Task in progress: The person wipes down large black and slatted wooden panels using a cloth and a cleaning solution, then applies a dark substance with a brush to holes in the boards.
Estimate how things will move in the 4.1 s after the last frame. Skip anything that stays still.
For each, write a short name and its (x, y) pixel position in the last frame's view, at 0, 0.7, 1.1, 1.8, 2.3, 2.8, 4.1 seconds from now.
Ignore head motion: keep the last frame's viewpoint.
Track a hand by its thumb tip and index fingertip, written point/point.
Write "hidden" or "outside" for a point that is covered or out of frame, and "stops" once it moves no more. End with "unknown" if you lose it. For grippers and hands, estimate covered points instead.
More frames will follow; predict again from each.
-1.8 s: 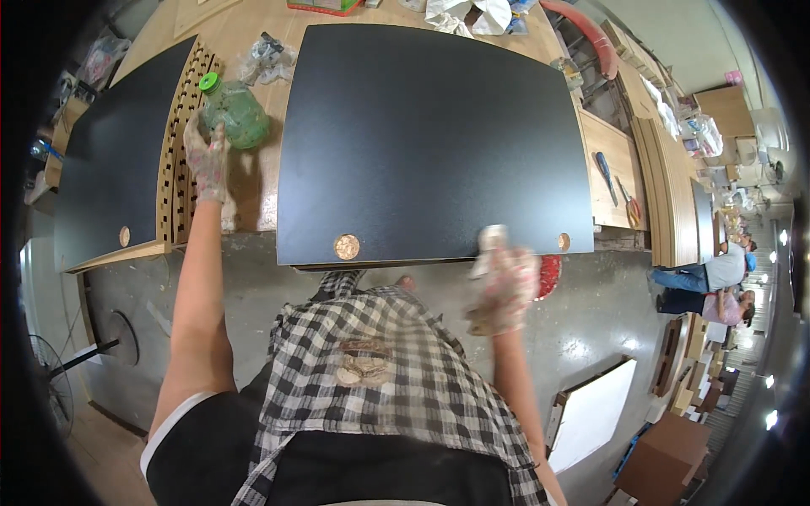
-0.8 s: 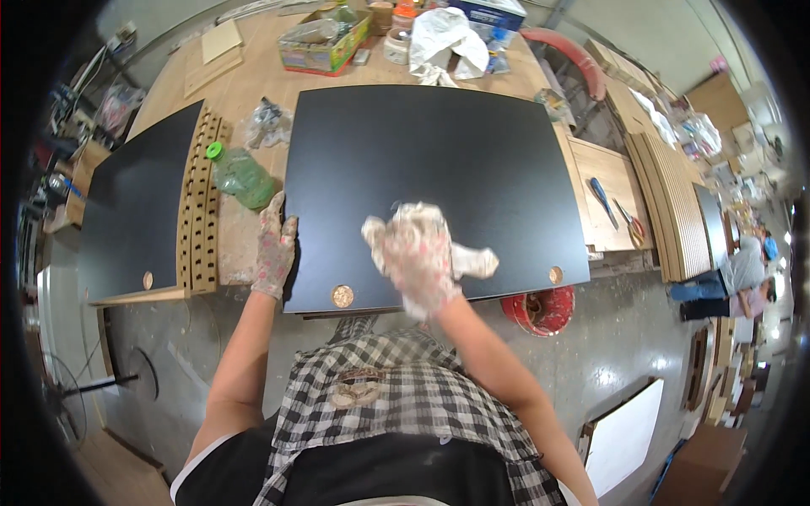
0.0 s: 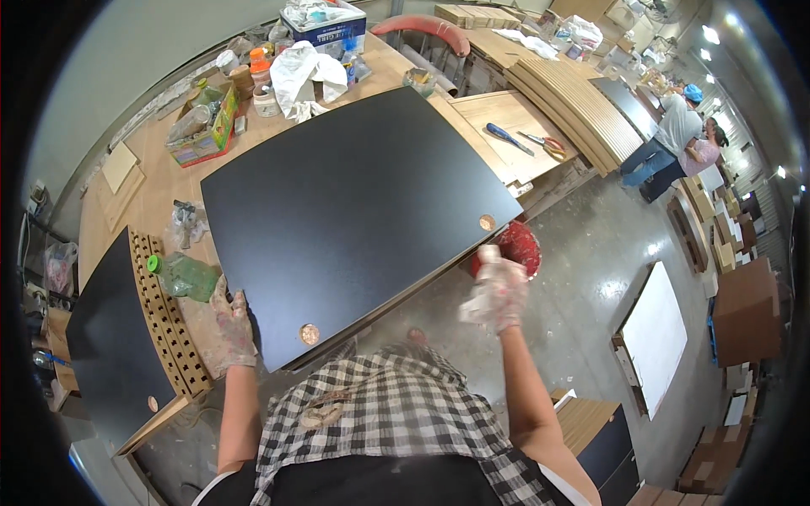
white wiping cloth: (485, 291) (537, 210) (471, 148) (462, 139) (468, 162) (462, 154) (561, 197)
large black panel with two round holes: (348, 215) (348, 215) (350, 220) (351, 223) (354, 227) (363, 218) (369, 212)
left hand: (236, 294)/(223, 278) (207, 278)/(193, 280) (239, 286)/(230, 288) (215, 256)/(201, 258) (348, 149)/(332, 131) (363, 155)/(352, 135) (352, 150)/(343, 134)
right hand: (483, 276)/(483, 264) (553, 182)/(547, 176) (469, 122)/(460, 124) (464, 114)/(455, 115) (456, 143)/(458, 141) (449, 130)/(454, 131) (552, 177)/(549, 177)

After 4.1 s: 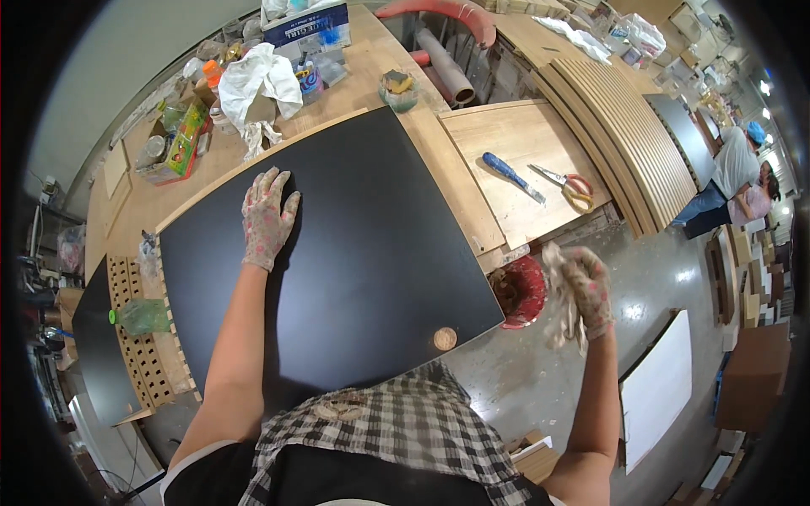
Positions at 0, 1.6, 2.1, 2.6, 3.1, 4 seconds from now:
green plastic bottle: (142, 316) (142, 316) (122, 283) (366, 261) (426, 233) (333, 203)
white wiping cloth: (561, 297) (414, 296) (424, 287) (501, 241) (469, 281) (456, 205)
large black panel with two round holes: (323, 259) (307, 272) stops
left hand: (292, 195)/(283, 173) (146, 309)/(136, 304) (111, 291)/(104, 278) (374, 247)/(367, 229) (407, 237)/(399, 235) (321, 211)/(299, 197)
right hand: (558, 264)/(554, 262) (372, 302)/(364, 276) (376, 265)/(370, 250) (503, 193)/(494, 177) (485, 219)/(470, 214) (438, 189)/(437, 181)

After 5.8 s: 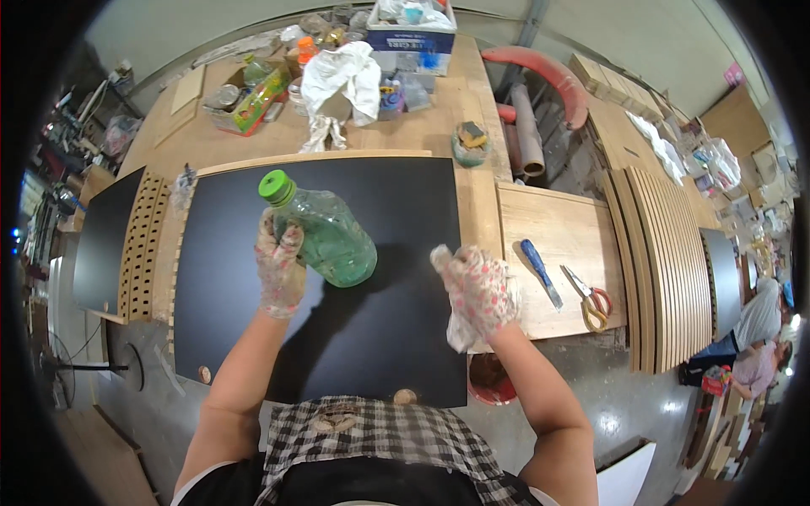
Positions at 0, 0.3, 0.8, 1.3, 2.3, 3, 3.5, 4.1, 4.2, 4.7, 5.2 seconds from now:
green plastic bottle: (324, 234) (157, 264) (145, 233) (156, 221) (169, 225) (169, 225) hidden hidden hidden hidden hidden
white wiping cloth: (461, 301) (476, 198) (449, 219) (345, 234) (532, 396) (439, 457) (462, 443) (458, 467) (461, 462) (465, 466) (459, 453)
left hand: (294, 226)/(290, 204) (146, 253)/(140, 242) (142, 222)/(140, 220) (160, 232)/(149, 224) (208, 221)/(200, 205) (374, 224)/(377, 192) (378, 209)/(374, 183) (380, 195)/(379, 174) (366, 194)/(365, 174) (374, 202)/(372, 181) (372, 200)/(371, 181)
right hand: (454, 264)/(452, 253) (482, 155)/(480, 145) (464, 200)/(469, 183) (324, 227)/(333, 205) (553, 395)/(548, 386) (425, 465)/(448, 453) (468, 441)/(469, 438) (472, 467)/(465, 461) (472, 461)/(469, 456) (462, 466)/(475, 457) (454, 456)/(467, 449)

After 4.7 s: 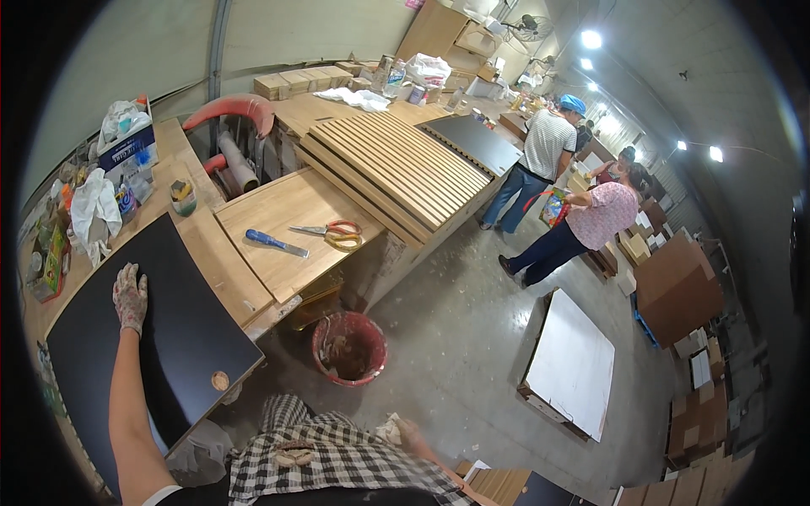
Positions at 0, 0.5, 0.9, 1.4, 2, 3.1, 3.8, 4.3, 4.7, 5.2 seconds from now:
white wiping cloth: (390, 430) (382, 429) (381, 423) (377, 411) (388, 427) (390, 419) (387, 418) (389, 424) (388, 415) (392, 430)
left hand: (141, 278)/(134, 266) (140, 278)/(133, 267) (140, 281)/(133, 268) (145, 283)/(138, 268) (148, 281)/(142, 265) (155, 289)/(147, 269) stops
right hand: (386, 433)/(389, 418) (381, 434)/(384, 421) (381, 425)/(383, 412) (381, 402)/(380, 400) (392, 415)/(385, 419) (396, 407)/(392, 408) (394, 407)/(389, 408) (398, 411)/(394, 414) (394, 401)/(391, 404) (395, 422)/(397, 418)

